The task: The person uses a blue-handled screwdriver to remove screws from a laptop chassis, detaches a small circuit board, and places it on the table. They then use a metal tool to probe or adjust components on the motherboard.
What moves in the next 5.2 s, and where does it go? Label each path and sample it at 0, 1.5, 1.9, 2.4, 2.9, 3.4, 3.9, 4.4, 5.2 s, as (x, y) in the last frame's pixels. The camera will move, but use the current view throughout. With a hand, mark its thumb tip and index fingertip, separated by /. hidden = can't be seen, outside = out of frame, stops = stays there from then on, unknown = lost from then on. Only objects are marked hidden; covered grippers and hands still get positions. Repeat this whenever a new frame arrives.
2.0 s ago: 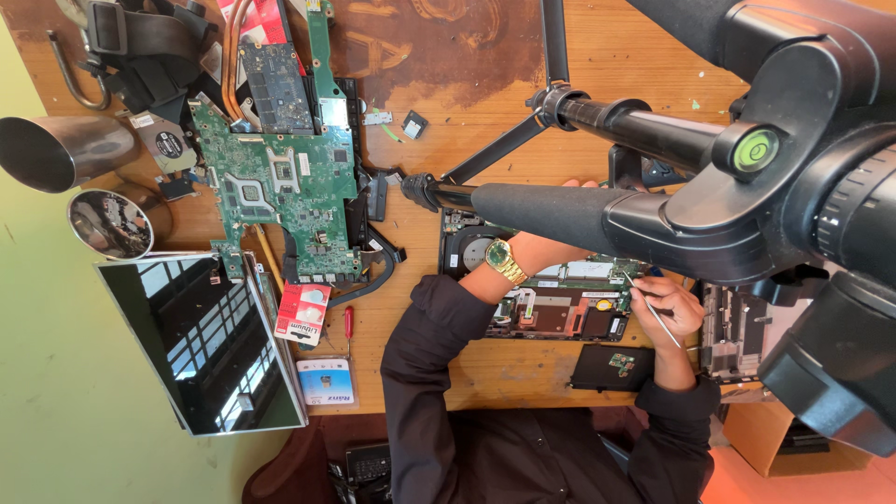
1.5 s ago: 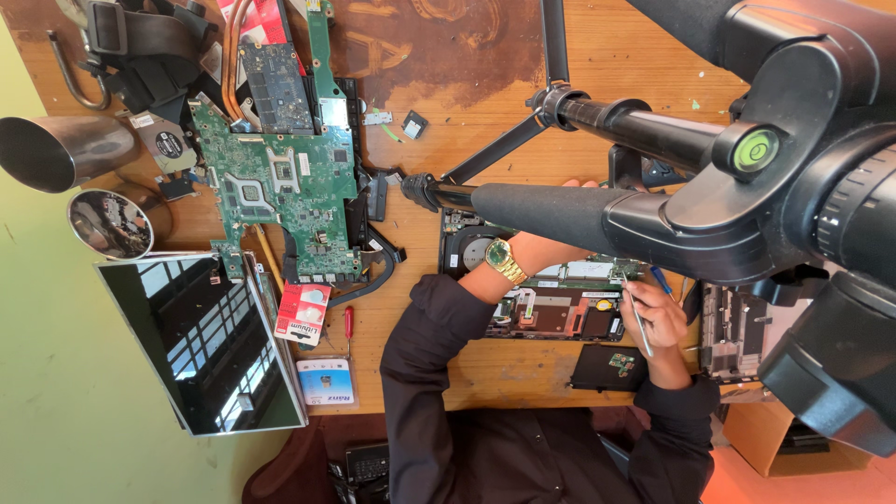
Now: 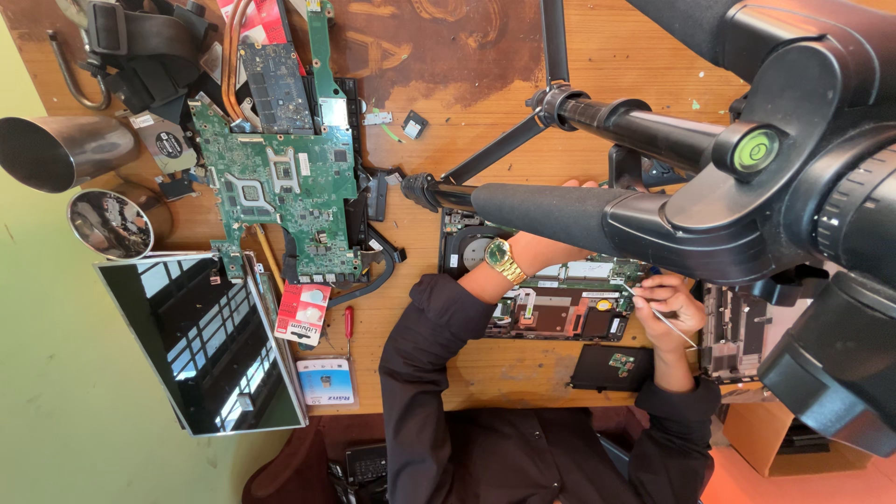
thin silver metal tool: (661, 316) (629, 323) (641, 323) (647, 324) (649, 320) (651, 319) (651, 319) (651, 319) (674, 319)
left hand: (605, 233)/(615, 208) (605, 235)/(616, 205) (604, 233)/(616, 206) (602, 233)/(615, 207) (604, 232)/(616, 204) (603, 233)/(615, 206) (603, 233)/(615, 206) (603, 233)/(615, 206) (613, 293)/(611, 288)
right hand: (635, 294)/(653, 307) (613, 298)/(633, 315) (624, 296)/(643, 314) (625, 295)/(644, 314) (629, 295)/(649, 313) (630, 293)/(651, 311) (630, 292)/(650, 309) (629, 294)/(649, 309) (652, 296)/(670, 309)

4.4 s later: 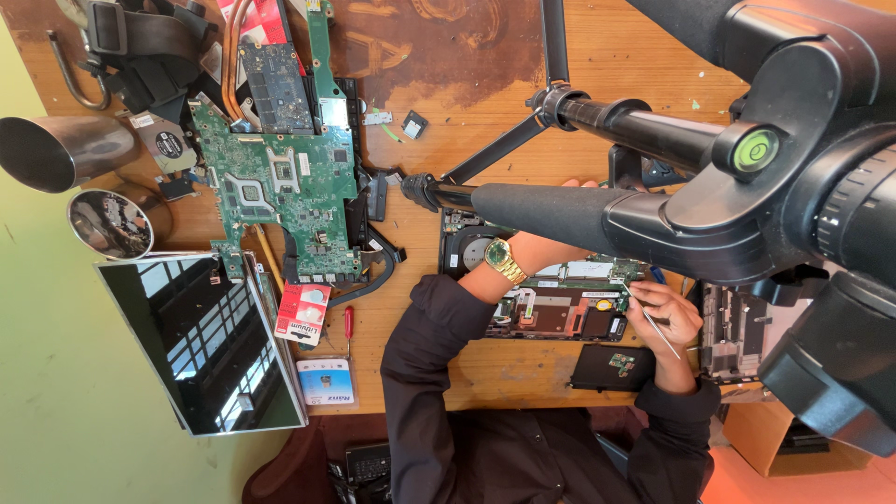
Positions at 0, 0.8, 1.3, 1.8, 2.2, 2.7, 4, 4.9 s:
thin silver metal tool: (651, 319) (674, 320) (644, 323) stops
left hand: (603, 234)/(615, 207) (613, 294)/(611, 289) (604, 342)/(608, 293) stops
right hand: (629, 295)/(649, 310) (652, 297)/(671, 310) (627, 301)/(646, 314) stops

